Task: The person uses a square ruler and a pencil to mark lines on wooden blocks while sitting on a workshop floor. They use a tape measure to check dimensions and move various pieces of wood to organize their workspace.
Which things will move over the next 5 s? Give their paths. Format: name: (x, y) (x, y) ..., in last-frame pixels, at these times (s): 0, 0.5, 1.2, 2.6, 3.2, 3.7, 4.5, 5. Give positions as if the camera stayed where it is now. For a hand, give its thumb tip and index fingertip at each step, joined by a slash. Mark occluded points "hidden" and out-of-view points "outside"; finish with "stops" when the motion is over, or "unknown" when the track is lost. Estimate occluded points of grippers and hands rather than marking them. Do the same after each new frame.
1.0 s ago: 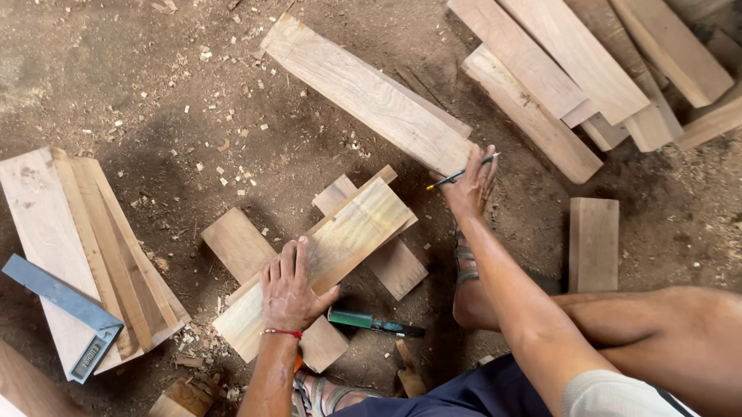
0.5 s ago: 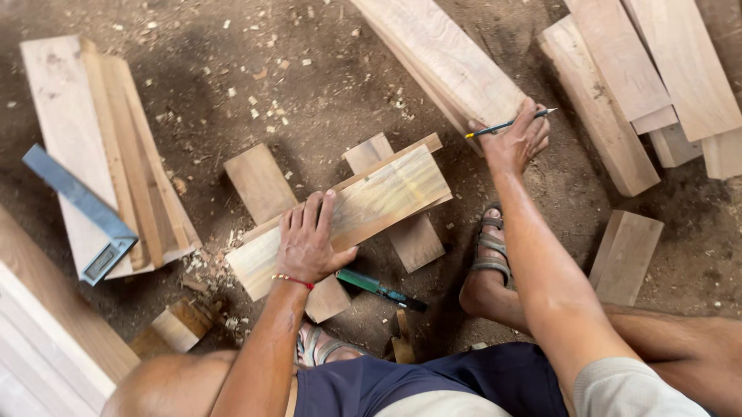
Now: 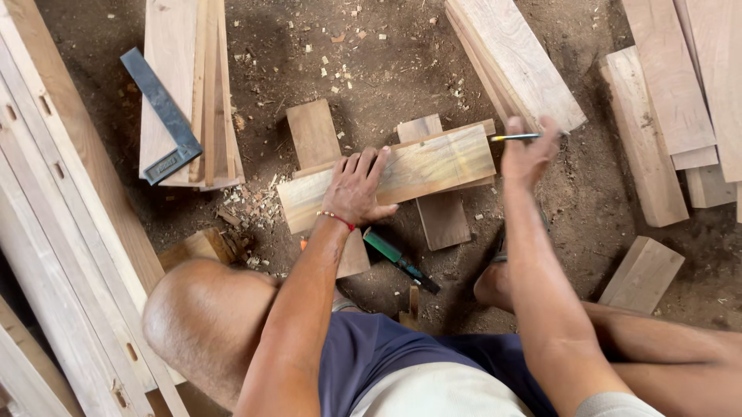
blue pencil with yellow end: (522, 137) (423, 195) (543, 90) (405, 193) (403, 185) (483, 181) (459, 217) (449, 218)
metal square ruler: (165, 114) (165, 114) (165, 114) (165, 114) (160, 131) (463, 153) (511, 202) (511, 211)
pale plank with grey-yellow streaks: (392, 178) (376, 187) (525, 64) (565, 65) stops
cream wooden plank: hidden hidden (396, 174) (396, 174) (396, 174) (396, 174) (416, 147) (411, 145)
tan wooden plank: (400, 146) (400, 146) (400, 146) (400, 146) (400, 146) (400, 146) (421, 130) (414, 122)
left hand: (395, 211)/(382, 148) (335, 159)/(316, 141) (382, 208)/(356, 146) (333, 185)/(320, 154) (208, 170)/(180, 160) (413, 216)/(418, 186) (404, 155)/(390, 124) (392, 174)/(378, 122)
right hand: (507, 121)/(537, 119) (403, 214)/(410, 148) (491, 107)/(556, 46) (382, 215)/(395, 158) (382, 205)/(396, 152) (453, 165)/(452, 157) (460, 215)/(478, 186) (445, 216)/(471, 187)

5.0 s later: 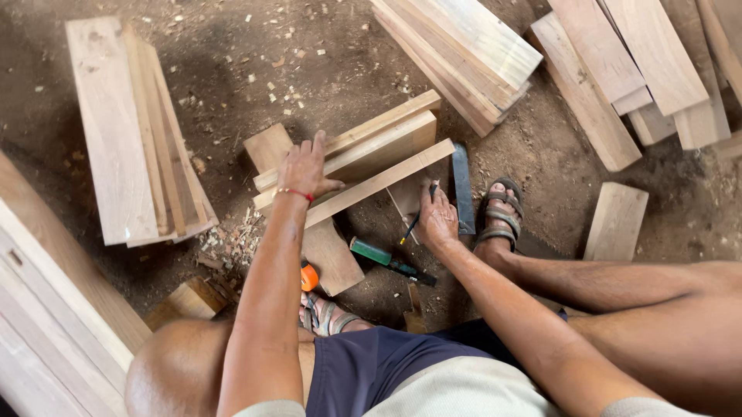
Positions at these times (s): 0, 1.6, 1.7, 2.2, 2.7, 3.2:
blue pencil with yellow end: (417, 218) (427, 211) (423, 213) (432, 207) (436, 212) (432, 208)
light wooden plank: (369, 188) (369, 188) (369, 188) (332, 142) (126, 136) (111, 162)
cream wooden plank: (359, 156) (105, 177) (105, 177) (105, 177) hidden hidden
tan wooden plank: (357, 134) (148, 171) (148, 171) (148, 171) hidden hidden
left hand: (347, 188)/(323, 142) (286, 182)/(247, 159) (346, 207)/(316, 184) (315, 171)/(303, 184) (152, 150)/(75, 143) (159, 163)/(80, 144)
right hand: (414, 216)/(431, 183) (415, 223)/(438, 186) (417, 226)/(437, 186) (420, 219)/(438, 192) (423, 226)/(442, 194) (419, 222)/(438, 190)

